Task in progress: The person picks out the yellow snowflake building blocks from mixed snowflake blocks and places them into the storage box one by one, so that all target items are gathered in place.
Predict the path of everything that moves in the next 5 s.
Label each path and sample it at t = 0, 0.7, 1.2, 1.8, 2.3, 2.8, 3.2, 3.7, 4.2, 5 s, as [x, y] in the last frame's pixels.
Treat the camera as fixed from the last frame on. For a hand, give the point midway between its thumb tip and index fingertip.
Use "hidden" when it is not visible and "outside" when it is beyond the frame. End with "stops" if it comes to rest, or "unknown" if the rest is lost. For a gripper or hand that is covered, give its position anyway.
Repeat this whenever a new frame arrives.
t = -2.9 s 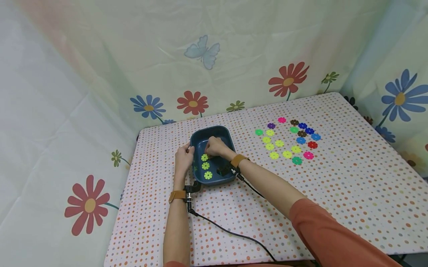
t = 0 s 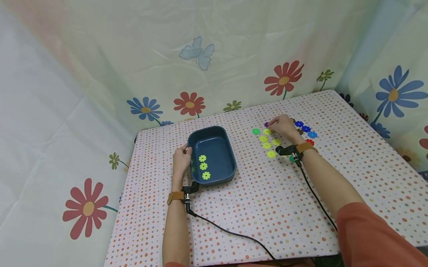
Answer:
yellow snowflake block: [266, 132] [266, 132] [266, 132] [267, 131] [267, 131] [260, 129] [244, 127] [220, 130] [207, 136] [200, 151]
right hand: [278, 126] [277, 129] [276, 129] [278, 128] [279, 128] [273, 126] [256, 124] [233, 126] [217, 133] [212, 148]

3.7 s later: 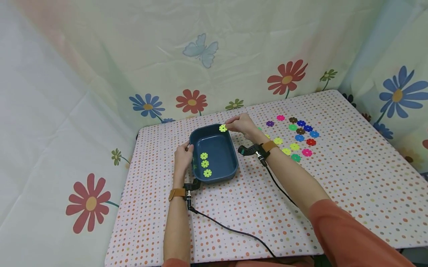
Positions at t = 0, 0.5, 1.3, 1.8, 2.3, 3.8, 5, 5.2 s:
yellow snowflake block: [223, 128] [209, 134] [201, 149] stops
right hand: [235, 125] [219, 131] [214, 146] [216, 148] [217, 147] [246, 123] [280, 130] [279, 132]

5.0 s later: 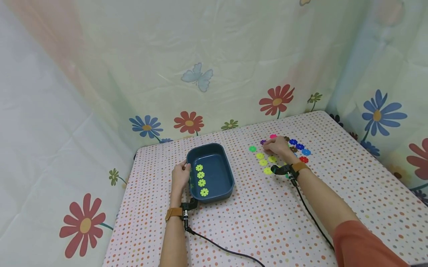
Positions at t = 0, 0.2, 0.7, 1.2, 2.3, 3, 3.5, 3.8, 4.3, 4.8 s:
yellow snowflake block: [260, 156] [260, 156] [260, 156] [260, 156] [259, 155] [255, 150] [231, 146] [215, 149] [203, 153] [200, 157]
right hand: [273, 146] [273, 148] [269, 153] [269, 153] [270, 152] [266, 147] [243, 142] [227, 145] [215, 150] [216, 153]

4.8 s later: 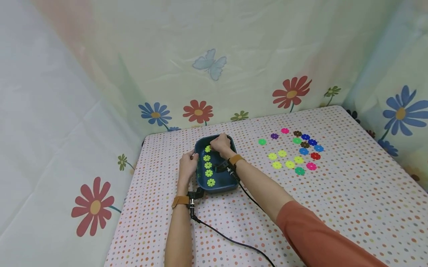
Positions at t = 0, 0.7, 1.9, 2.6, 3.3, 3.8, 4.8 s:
right hand: [224, 146] [223, 146] [215, 141] [245, 130] [292, 138] [310, 147] [309, 158]

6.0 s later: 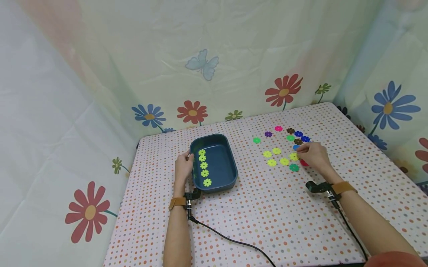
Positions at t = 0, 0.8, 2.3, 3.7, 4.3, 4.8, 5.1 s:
yellow snowflake block: [294, 156] [292, 157] [292, 156] [219, 156] [217, 168] [220, 174] [219, 177]
right hand: [306, 153] [302, 157] [304, 151] [230, 151] [226, 164] [227, 170] [227, 172]

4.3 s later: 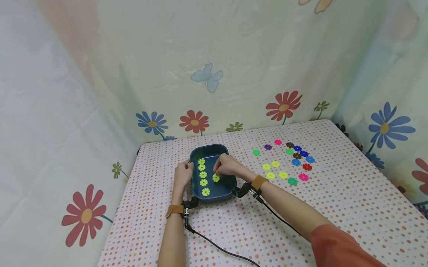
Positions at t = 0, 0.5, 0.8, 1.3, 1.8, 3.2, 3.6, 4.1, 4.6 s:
yellow snowflake block: [216, 177] [218, 183] [218, 186] stops
right hand: [225, 173] [226, 179] [226, 181] [227, 179] [223, 175] [276, 153] [284, 156] [283, 162] [284, 163]

